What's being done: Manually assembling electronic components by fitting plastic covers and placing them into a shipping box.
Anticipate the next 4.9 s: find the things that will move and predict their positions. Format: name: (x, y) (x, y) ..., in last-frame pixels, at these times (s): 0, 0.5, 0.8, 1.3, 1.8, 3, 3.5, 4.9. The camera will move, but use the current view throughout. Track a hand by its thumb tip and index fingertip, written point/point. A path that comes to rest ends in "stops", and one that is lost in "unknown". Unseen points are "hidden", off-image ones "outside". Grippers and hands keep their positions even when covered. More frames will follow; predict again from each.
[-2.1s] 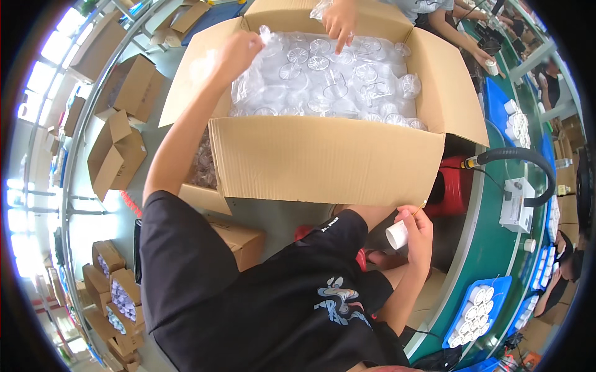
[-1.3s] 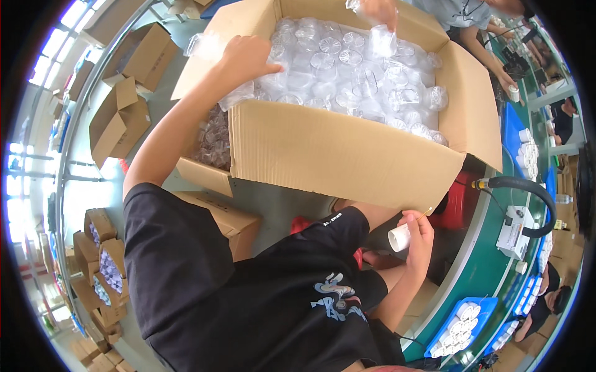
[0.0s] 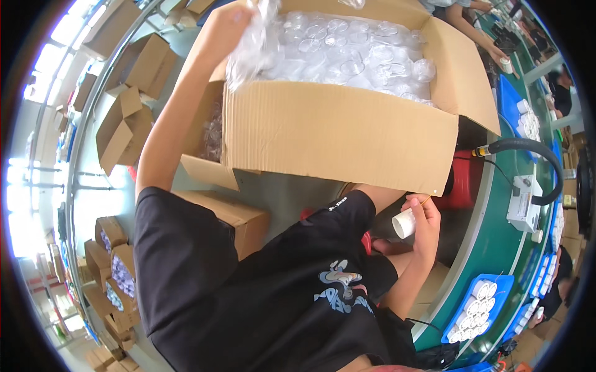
white cylindrical component with wires: (404, 223) (390, 232) (374, 222) (361, 226) (373, 226) (376, 249) (385, 270) (395, 255)
bunch of clear plastic bags: (253, 42) (114, 169) (161, 255) (215, 257) (198, 251) hidden hidden hidden
clear plastic cover: hidden hidden hidden hidden hidden (366, 37) (437, 142) (444, 149)
left hand: (253, 16)/(253, 17) (91, 178)/(92, 180) (171, 255)/(173, 258) (234, 250)/(233, 248) (192, 250)/(192, 251) (380, 41)/(371, 16) (436, 132)/(440, 138) (442, 136)/(444, 147)
right hand: (416, 199)/(410, 199) (396, 208)/(390, 209) (374, 198)/(370, 201) (360, 202)/(355, 204) (380, 204)/(374, 205) (387, 246)/(385, 242) (398, 274)/(394, 266) (405, 259)/(404, 251)

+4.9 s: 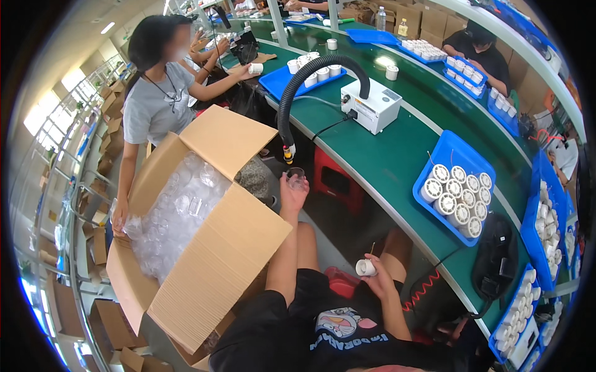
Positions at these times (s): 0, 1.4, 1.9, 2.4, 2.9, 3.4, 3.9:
white cylindrical component with wires: (366, 268) (378, 254) (372, 256) (369, 267) (366, 273) (364, 263) (356, 245)
clear plastic cover: (296, 179) (334, 239) (346, 252) (360, 268) (361, 273) (360, 264) (353, 248)
left hand: (284, 176)/(296, 178) (347, 255)/(333, 220) (359, 269)/(348, 231) (357, 285)/(358, 249) (359, 293)/(360, 258) (360, 285)/(357, 251) (359, 264)/(347, 241)
right hand: (374, 259)/(368, 257) (372, 263)/(379, 240) (370, 268)/(380, 240) (374, 285)/(382, 246) (373, 293)/(378, 251) (374, 280)/(372, 243) (349, 261)/(361, 227)

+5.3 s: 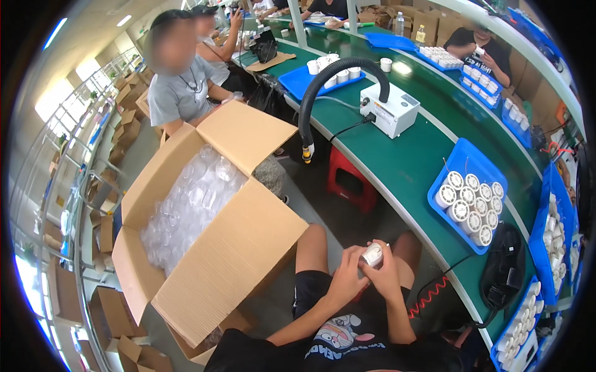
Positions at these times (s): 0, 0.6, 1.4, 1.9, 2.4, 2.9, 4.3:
white cylindrical component with wires: (372, 255) (366, 259) (364, 265) (360, 264) (359, 264) (360, 261) (419, 161)
clear plastic cover: (370, 257) (364, 262) (363, 267) (359, 265) (358, 266) (359, 264) (414, 162)
left hand: (370, 273)/(366, 249) (366, 278)/(360, 251) (367, 282)/(362, 250) (366, 279)/(357, 250) (366, 279)/(356, 251) (369, 277)/(359, 246) (343, 271)/(334, 255)
right hand: (363, 264)/(374, 243) (359, 269)/(369, 248) (358, 278)/(365, 254) (354, 276)/(364, 254) (354, 277)/(362, 255) (362, 273)/(362, 252) (418, 166)/(428, 147)

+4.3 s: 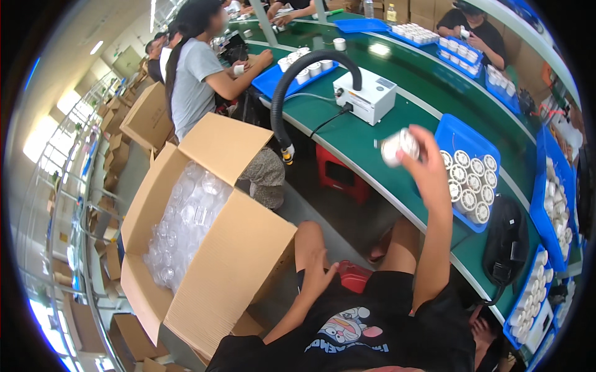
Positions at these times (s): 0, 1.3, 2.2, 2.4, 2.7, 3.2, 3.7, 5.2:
white cylindrical component with wires: (400, 148) (465, 98) (451, 93) stops
clear plastic cover: (395, 150) (465, 98) (451, 93) stops
white cylindrical component with wires: (435, 177) (435, 177) (439, 177) (444, 172) (391, 200) (369, 258) (386, 244) (375, 243)
clear plastic cover: hidden hidden hidden hidden hidden hidden (177, 213) (353, 250)
left hand: (342, 265)/(332, 250) (365, 264)/(361, 264) (356, 274)/(358, 267) (350, 285)/(352, 276) (325, 305)/(328, 285) (216, 211)/(200, 204) (192, 215)/(175, 203) (353, 246)/(359, 236)
right hand: (400, 153)/(410, 130) (460, 118)/(467, 107) (439, 177)/(450, 164) (441, 178)/(449, 155) (416, 193)/(402, 178) (375, 243)/(360, 249) (399, 233)/(385, 232) (385, 232)/(376, 232)

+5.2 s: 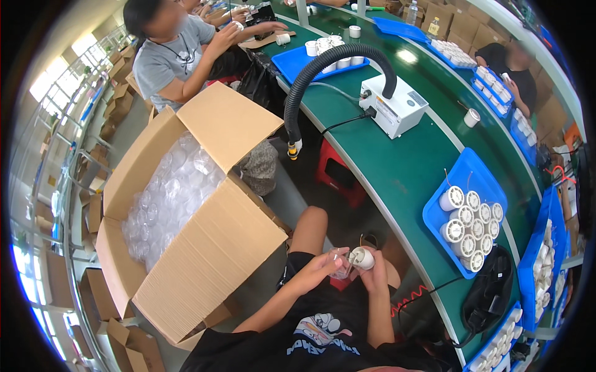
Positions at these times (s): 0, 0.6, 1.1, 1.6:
white cylindrical component with wires: (361, 259) (366, 259) (362, 263) (410, 291)
clear plastic cover: (339, 264) (338, 258) (337, 257) (379, 222)
left hand: (341, 262)/(348, 250) (343, 263)/(347, 247) (344, 265)/(345, 252) (386, 240)/(388, 207)
right hand: (374, 250)/(365, 247) (376, 251)/(367, 250) (373, 254)/(364, 252) (418, 287)/(413, 266)

